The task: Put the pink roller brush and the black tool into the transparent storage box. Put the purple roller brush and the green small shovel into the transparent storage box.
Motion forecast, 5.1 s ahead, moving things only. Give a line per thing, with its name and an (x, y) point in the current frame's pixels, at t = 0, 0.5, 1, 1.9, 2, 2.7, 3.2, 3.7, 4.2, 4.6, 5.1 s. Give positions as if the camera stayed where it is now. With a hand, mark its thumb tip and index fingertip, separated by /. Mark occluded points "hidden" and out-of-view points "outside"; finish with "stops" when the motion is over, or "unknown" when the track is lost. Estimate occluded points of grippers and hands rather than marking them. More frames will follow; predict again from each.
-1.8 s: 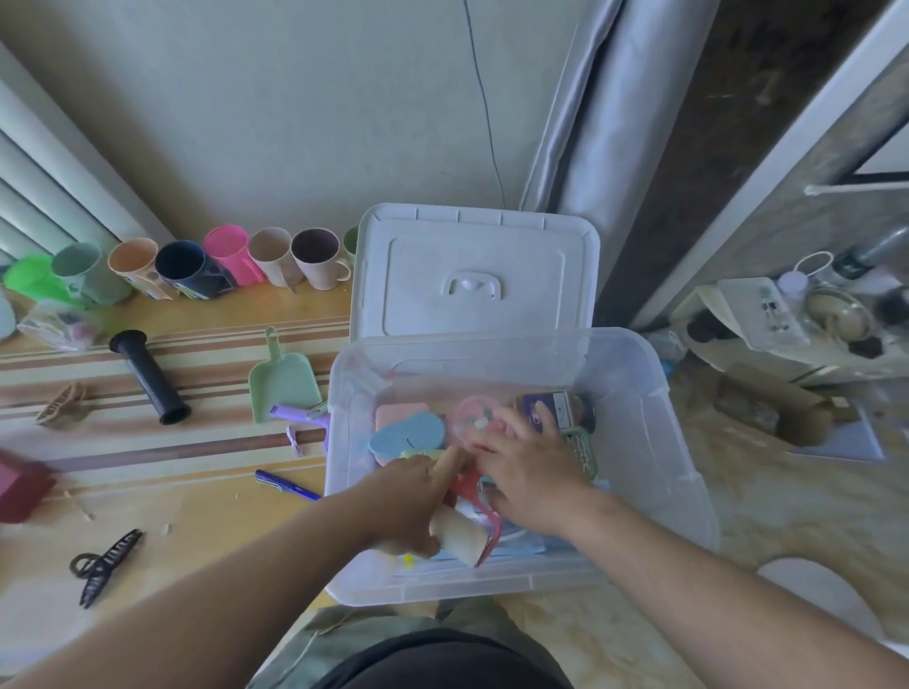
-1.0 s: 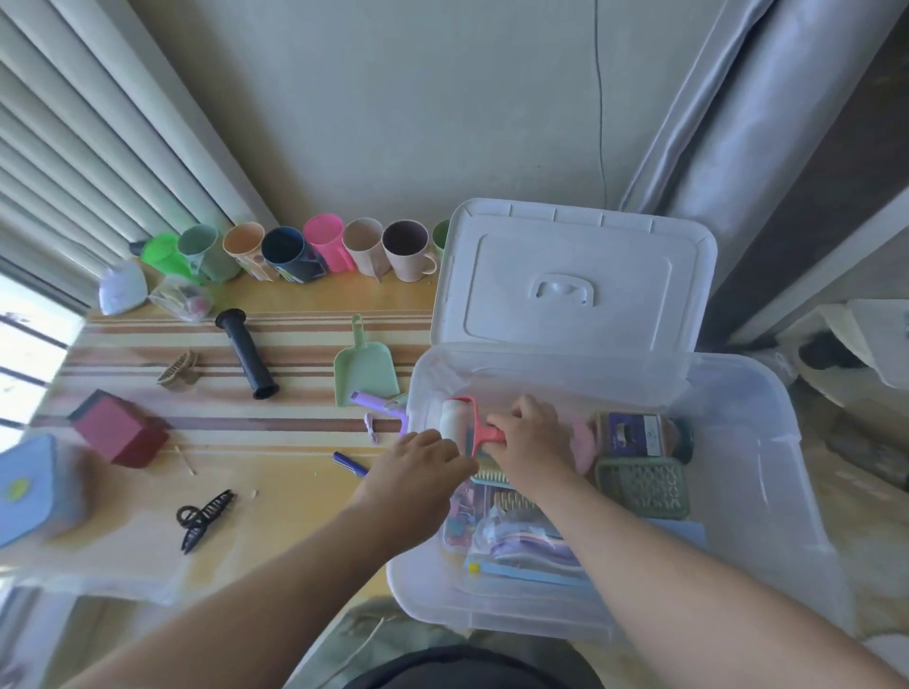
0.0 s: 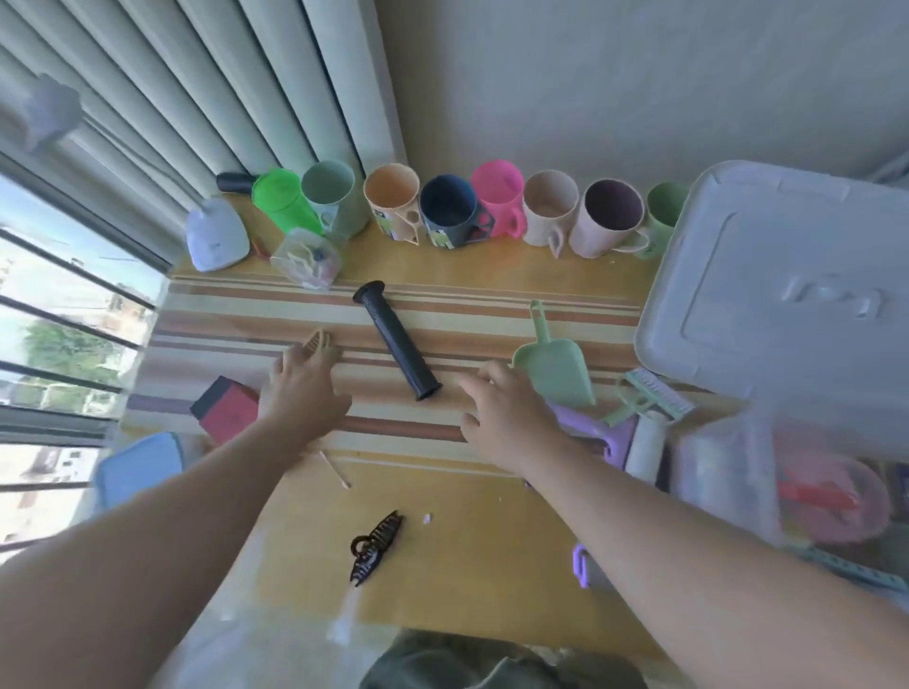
black cylindrical tool: (398, 341) (403, 347) (491, 436) (814, 485) (833, 526) (807, 558) (838, 563) stops
beige hair claw: (321, 342) (325, 366) (376, 506) (567, 415) (690, 422) (844, 595) (794, 610) (778, 637) stops
black hair claw: (375, 547) (375, 547) (375, 547) (375, 547) (375, 547) (375, 547) (375, 547) (375, 547) (397, 506) (414, 474) (473, 439)
left hand: (340, 399)/(338, 353) (342, 402)/(351, 376) (371, 570)/(398, 520) (579, 464)/(603, 450) (696, 475)/(759, 460) (885, 640)/outside outside/(882, 614) (591, 535)/(592, 501) (480, 483)/(487, 442) (410, 500)/(408, 470) (466, 459)/(469, 412)
right hand: (469, 410)/(458, 383) (412, 406)/(413, 400) (497, 495)/(507, 493) outside outside outside (846, 653)/(830, 618) (811, 659)/(786, 586) (643, 482)/(629, 452) (592, 449)/(591, 411) (603, 441)/(600, 449)

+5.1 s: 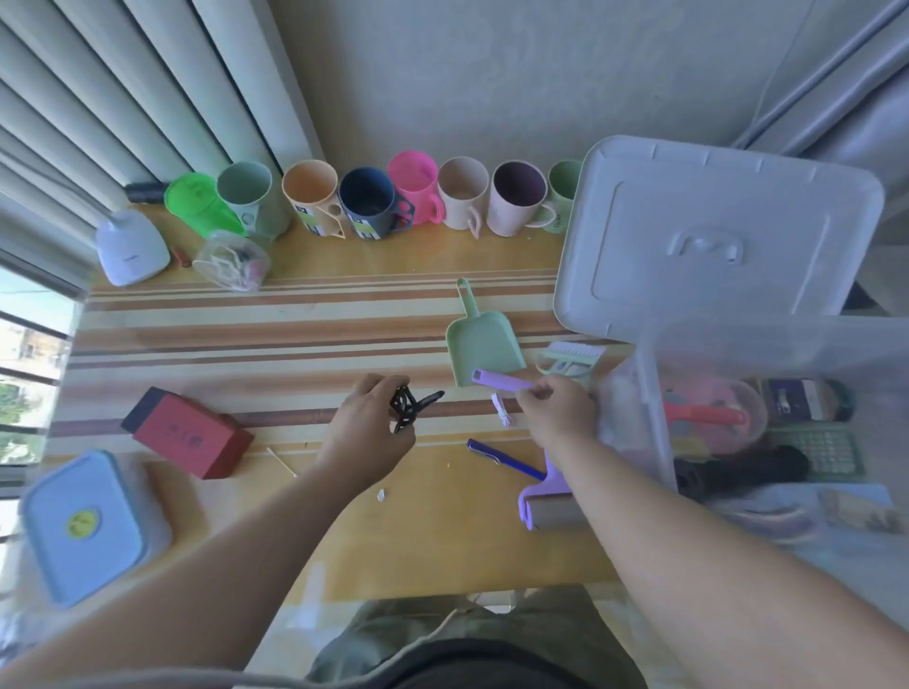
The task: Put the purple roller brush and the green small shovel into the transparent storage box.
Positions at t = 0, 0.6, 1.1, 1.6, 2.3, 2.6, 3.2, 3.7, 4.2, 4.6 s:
black hair claw: (411, 406) (730, 388) (735, 539) (687, 526) stops
small green brush: (570, 361) (820, 340) (754, 467) (751, 482) stops
purple lint roller with white roll: (506, 382) (506, 382) (506, 382) (506, 382) (506, 382) (506, 382) (506, 382) (519, 414) (451, 347) (547, 280)
purple lint roller with brownish roll: (550, 496) (550, 496) (550, 496) (547, 492) (543, 486) (541, 484) (527, 479) (529, 497) (520, 451) (735, 378)
blue pen: (506, 459) (506, 459) (506, 459) (506, 459) (506, 459) (514, 471) (453, 469) stops
left hand: (406, 426)/(405, 384) (711, 417)/(732, 356) (691, 508)/(700, 491) (776, 489)/(758, 461) (489, 464)/(512, 446) (466, 460)/(485, 455) (460, 412)/(474, 389) (472, 423)/(469, 415) (414, 410)/(408, 397) (511, 371)/(508, 360)
right hand: (530, 393)/(527, 400) (831, 427)/(838, 409) (813, 496)/(818, 496) (790, 471)/(784, 461) (530, 464)/(519, 428) (539, 492)/(553, 466) (502, 522)/(528, 480) (524, 509)/(543, 470) (522, 452)/(544, 465) (770, 367)/(745, 327)

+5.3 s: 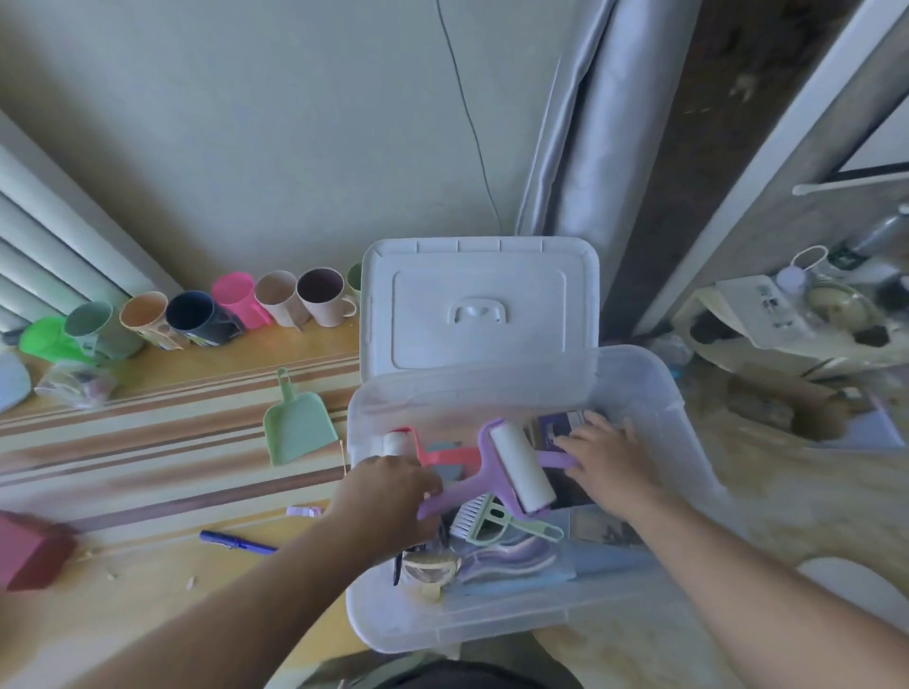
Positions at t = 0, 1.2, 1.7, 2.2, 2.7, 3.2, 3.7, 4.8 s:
purple lint roller with white roll: (494, 476) (596, 502) stops
purple lint roller with brownish roll: (562, 460) (601, 446) stops
blue pen: (237, 543) (237, 543) (237, 543) (237, 513) (207, 501) (217, 467) (431, 461) (458, 555)
small green shovel: (298, 423) (298, 423) (298, 423) (298, 423) (280, 431) (244, 403) (498, 501) (519, 481)
left hand: (430, 512)/(437, 493) (406, 477)/(413, 437) (238, 560)/(256, 521) (205, 523)/(219, 517) (170, 511)/(177, 502) (185, 479)/(187, 470) (389, 483)/(397, 468) (329, 479)/(315, 420)
right hand: (572, 467)/(558, 442) (478, 471)/(478, 448) (287, 459)/(286, 422) (238, 455)/(246, 413) (259, 466)/(275, 398) (220, 463)/(224, 347) (484, 547)/(491, 439) (393, 486)/(384, 438)

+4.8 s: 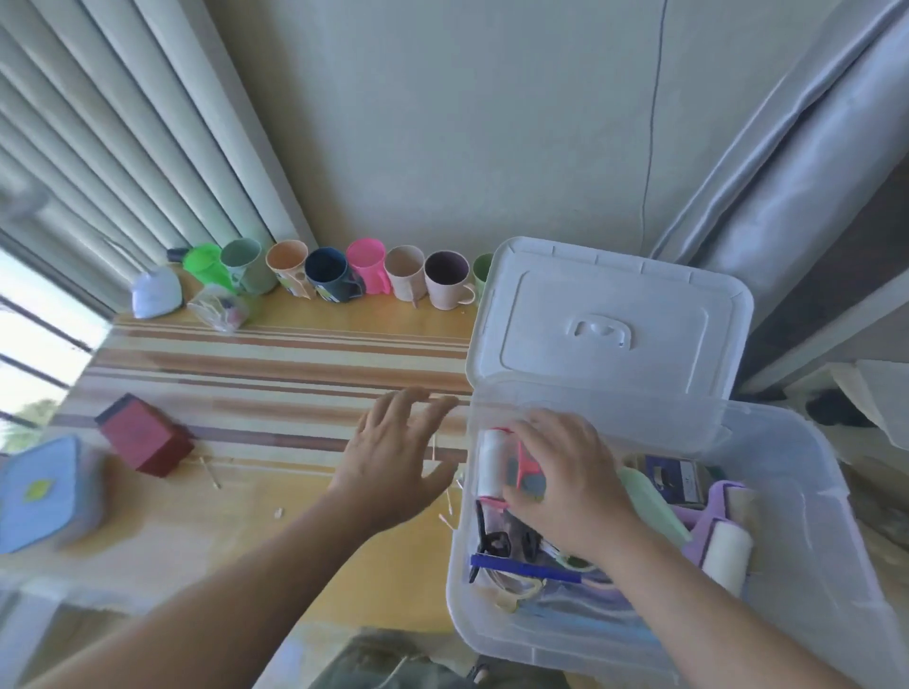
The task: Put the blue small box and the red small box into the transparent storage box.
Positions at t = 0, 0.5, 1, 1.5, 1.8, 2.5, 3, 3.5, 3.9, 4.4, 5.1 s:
blue lidded box: (43, 492) (43, 492) (43, 492) (47, 482) (142, 414) (336, 428) (589, 485) (571, 562) (561, 572) (543, 567) (543, 567)
red box with black end: (145, 435) (145, 435) (154, 435) (164, 424) (253, 387) (608, 497) (683, 470) (673, 492) (590, 460) (530, 460) (543, 468)
left hand: (452, 462)/(449, 400) (164, 462)/(163, 415) (69, 476)/(17, 454) (76, 484)/(18, 438) (154, 446)/(127, 376) (362, 464)/(340, 389) (578, 558)/(614, 438) (525, 609)/(624, 535) (567, 585)/(603, 530) (450, 512)/(453, 456) (248, 482)/(259, 445)
right hand: (511, 487)/(508, 436) (239, 456)/(247, 403) (129, 468)/(139, 409) (148, 448)/(153, 382) (233, 417)/(240, 342) (614, 551)/(634, 460) (705, 529)/(715, 487) (712, 553)/(704, 501) (616, 500)/(606, 430) (552, 495)/(545, 425) (351, 478)/(354, 438)

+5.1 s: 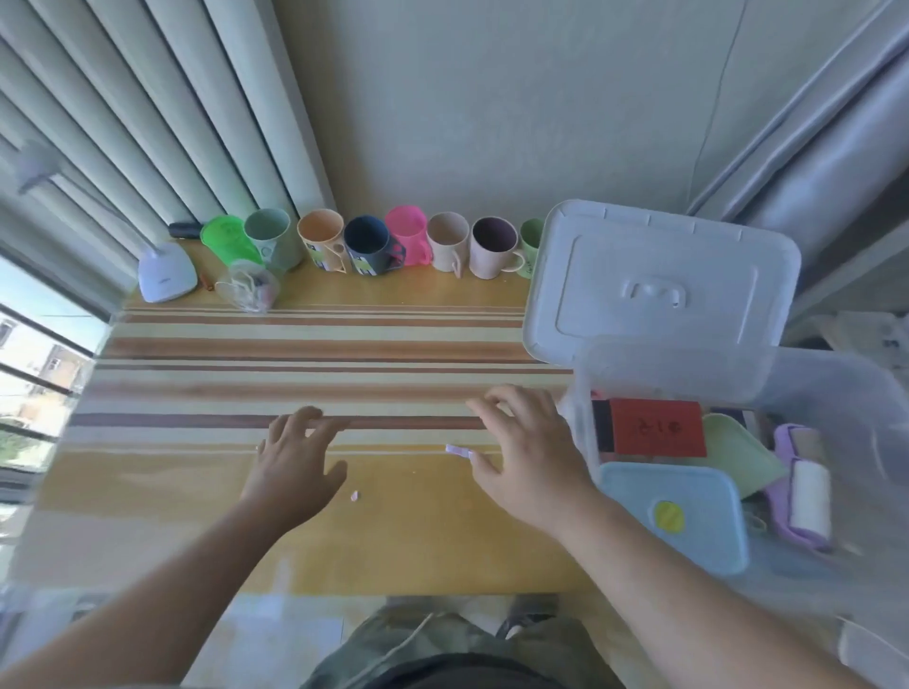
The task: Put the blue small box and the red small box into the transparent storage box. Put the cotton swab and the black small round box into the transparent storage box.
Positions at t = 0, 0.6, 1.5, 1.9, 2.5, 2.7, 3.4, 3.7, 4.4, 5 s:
small lilac clip: (459, 452) (459, 452) (505, 473) (492, 490) (640, 439) (750, 430) (425, 427) (314, 426) stops
cotton swab: (272, 469) (270, 474) (483, 420) (496, 426) (483, 382) (586, 367) (767, 444) hidden hidden hidden
cotton swab: (501, 409) (501, 409) (501, 409) (503, 400) (506, 384) (597, 364) (770, 443) hidden hidden hidden
transparent storage box: (746, 476) (746, 476) (746, 476) (746, 476) (746, 476) (746, 476) (746, 476) (746, 476) (691, 471) (541, 405)
left hand: (340, 467)/(343, 428) (269, 477)/(274, 465) (482, 410)/(489, 402) (491, 417)/(493, 403) (508, 392)/(502, 394) (619, 382)/(613, 374) (794, 457)/(765, 434) (703, 419)/(704, 388) (604, 468)/(599, 380) (398, 429)/(377, 335)
right hand: (477, 452)/(474, 411) (463, 459)/(466, 449) (520, 486)/(515, 481) (506, 482)/(508, 469) (686, 451)/(690, 438) (793, 454)/(798, 441) (817, 461)/(816, 441) outside outside (789, 433)/(806, 346)

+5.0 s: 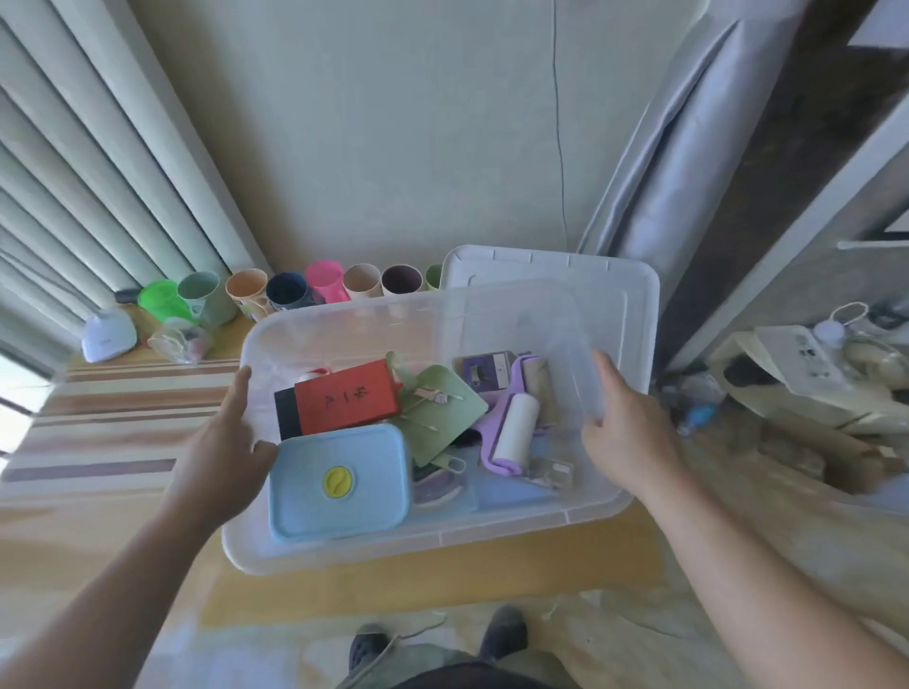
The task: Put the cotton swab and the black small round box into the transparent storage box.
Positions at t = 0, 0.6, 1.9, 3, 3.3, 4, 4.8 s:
transparent storage box: (426, 423) (166, 518) (224, 483) stops
small black round box: (454, 460) (454, 460) (454, 460) (471, 464) (495, 428) (221, 443) (218, 531)
thin dark stick with cotton swabs: hidden (434, 490) hidden (540, 502) (539, 470) (275, 419) hidden
left hand: (262, 444)/(239, 364) (0, 543)/outside (462, 493)/(475, 423) (479, 481)/(463, 449) (499, 450)/(485, 409) (233, 469)/(234, 424) (289, 461)/(294, 430)
right hand: (593, 420)/(597, 347) (338, 484)/(340, 411) (471, 502)/(470, 479) (560, 511)/(566, 513) (551, 485)/(557, 484) (305, 430)/(311, 430) (323, 436)/(321, 420)

